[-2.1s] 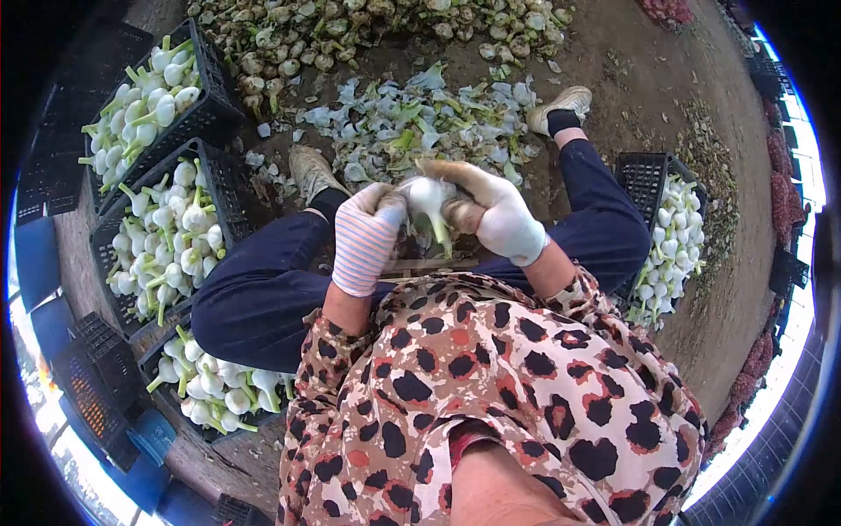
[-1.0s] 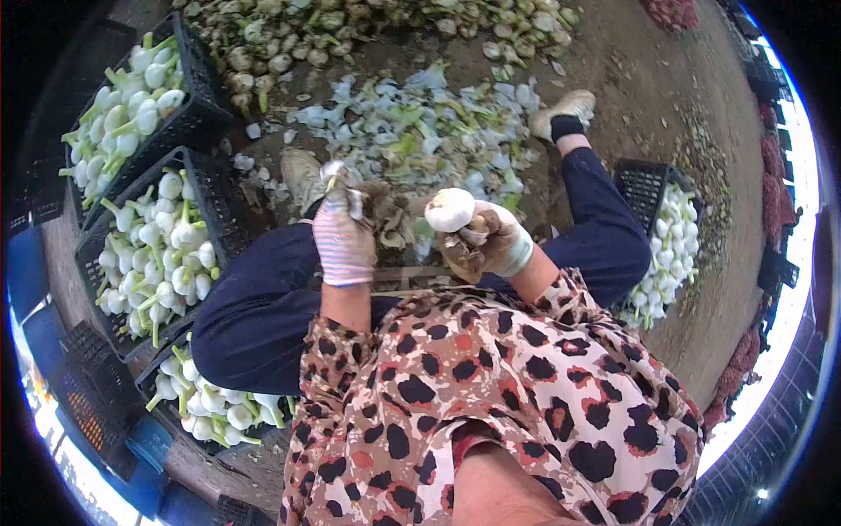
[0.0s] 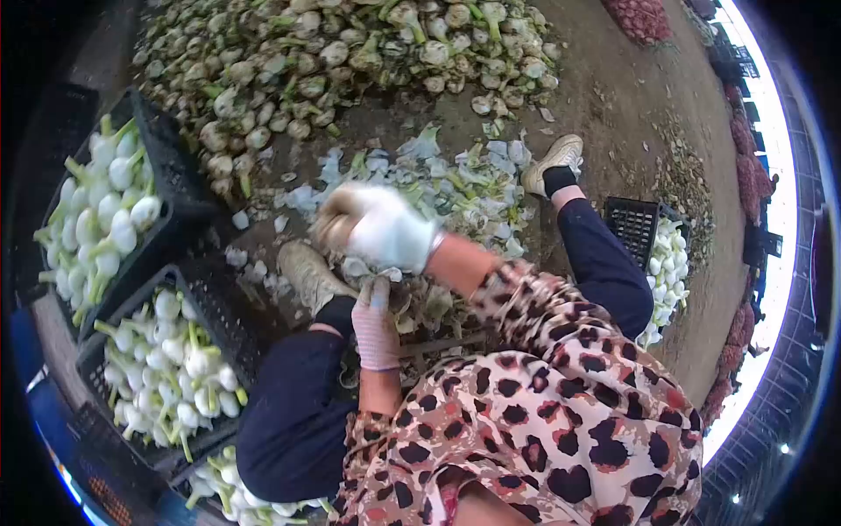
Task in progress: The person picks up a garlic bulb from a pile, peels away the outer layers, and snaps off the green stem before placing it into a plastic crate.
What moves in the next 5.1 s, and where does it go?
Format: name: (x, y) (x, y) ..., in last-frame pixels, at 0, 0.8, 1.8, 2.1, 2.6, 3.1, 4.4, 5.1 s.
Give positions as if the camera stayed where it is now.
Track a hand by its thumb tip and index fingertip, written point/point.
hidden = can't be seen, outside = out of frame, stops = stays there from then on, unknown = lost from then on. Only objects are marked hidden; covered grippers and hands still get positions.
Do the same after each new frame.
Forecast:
garlic bulb with green stem: hidden (399, 251) (446, 342) (450, 354) (472, 359) (477, 330) (473, 337) (455, 347)
left hand: (379, 284)/(386, 275) (386, 270)/(394, 261) (464, 352)/(426, 309) (444, 358)/(445, 316) (494, 384)/(462, 322) (466, 349)/(456, 323) (448, 346)/(447, 302) (436, 336)/(452, 328)
right hand: (341, 234)/(331, 221) (425, 253)/(397, 228) (470, 333)/(443, 311) (471, 333)/(446, 315) (478, 287)/(471, 265) (496, 344)/(476, 302) (511, 347)/(468, 352) (480, 326)/(473, 315)

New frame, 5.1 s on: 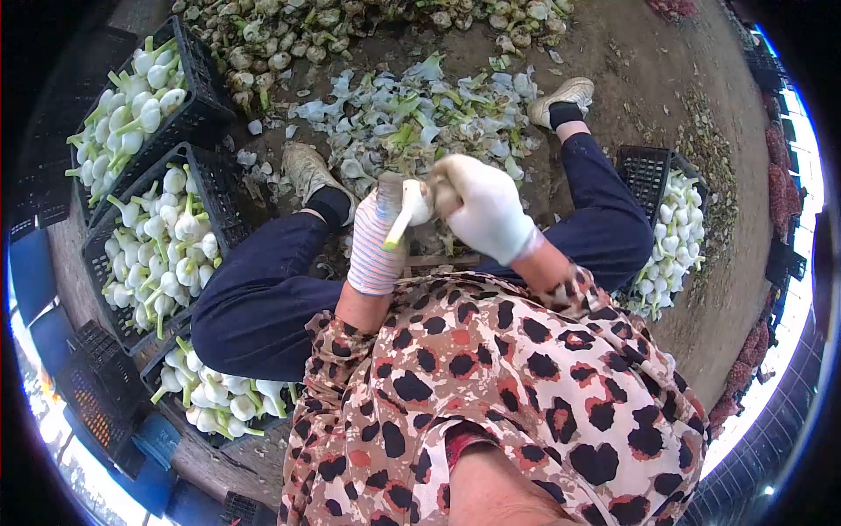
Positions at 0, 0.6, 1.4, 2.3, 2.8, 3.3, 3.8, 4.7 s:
garlic bulb with green stem: (505, 43) (505, 43) (505, 43) (505, 43) (505, 43) (505, 43) (495, 42) (361, 155)
left hand: (392, 178)/(419, 189) (374, 174)/(424, 207) (373, 172)/(419, 197) (439, 221)/(429, 199) (440, 224)/(426, 193) (154, 237)/(127, 219) (392, 183)/(391, 213) (394, 187)/(340, 123)
right hand: (442, 184)/(436, 172) (437, 210)/(417, 185) (443, 196)/(420, 164) (458, 167)/(453, 163) (466, 156)/(458, 148) (495, 101)/(501, 87) (487, 52)/(505, 44) (378, 147)/(371, 118)

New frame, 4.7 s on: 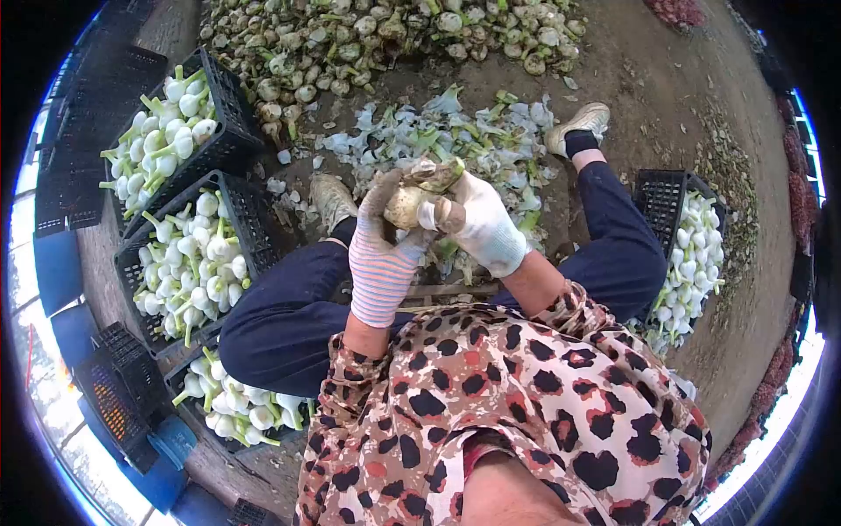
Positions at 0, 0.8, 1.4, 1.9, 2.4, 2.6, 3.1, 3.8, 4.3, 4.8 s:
garlic bulb with green stem: (409, 206) (419, 230) (430, 255) (416, 241) (422, 241) (415, 238) (417, 232) (421, 234) (421, 223) (426, 223)
left hand: (432, 228)/(392, 178) (397, 229)/(407, 207) (439, 280)/(421, 220) (395, 246)/(396, 219) (412, 248)/(402, 216) (406, 252)/(396, 214) (405, 248)/(403, 225) (410, 248)/(410, 231) (404, 242)/(401, 208) (410, 247)/(412, 213)
right hand: (421, 203)/(415, 177) (451, 226)/(441, 205) (478, 217)/(481, 157) (456, 228)/(445, 211) (450, 227)/(446, 210) (470, 195)/(468, 179) (481, 191)/(473, 176) (444, 241)/(427, 213) (463, 210)/(457, 192) (470, 197)/(471, 190)

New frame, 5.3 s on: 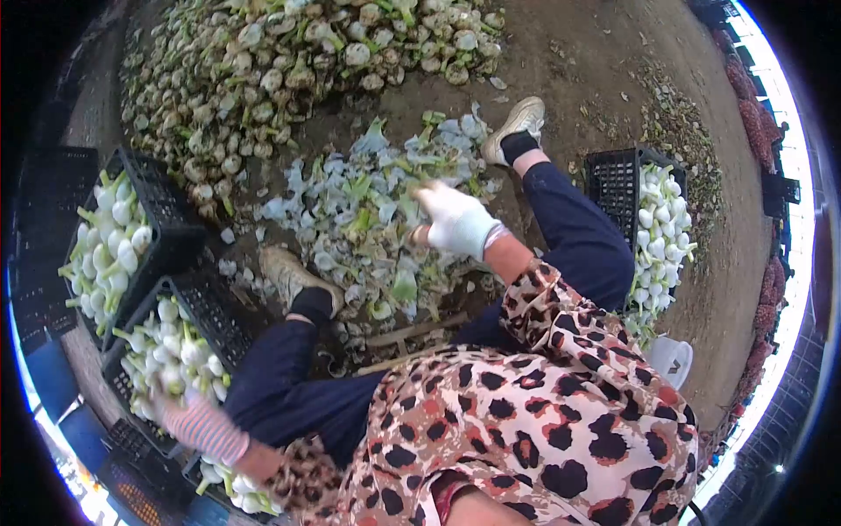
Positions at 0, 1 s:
garlic bulb with brownish skin: (456, 74) (356, 235)
left hand: (182, 384)/(158, 375) (366, 267)/(326, 234)
right hand: (421, 226)/(420, 204) (399, 221)/(378, 214)

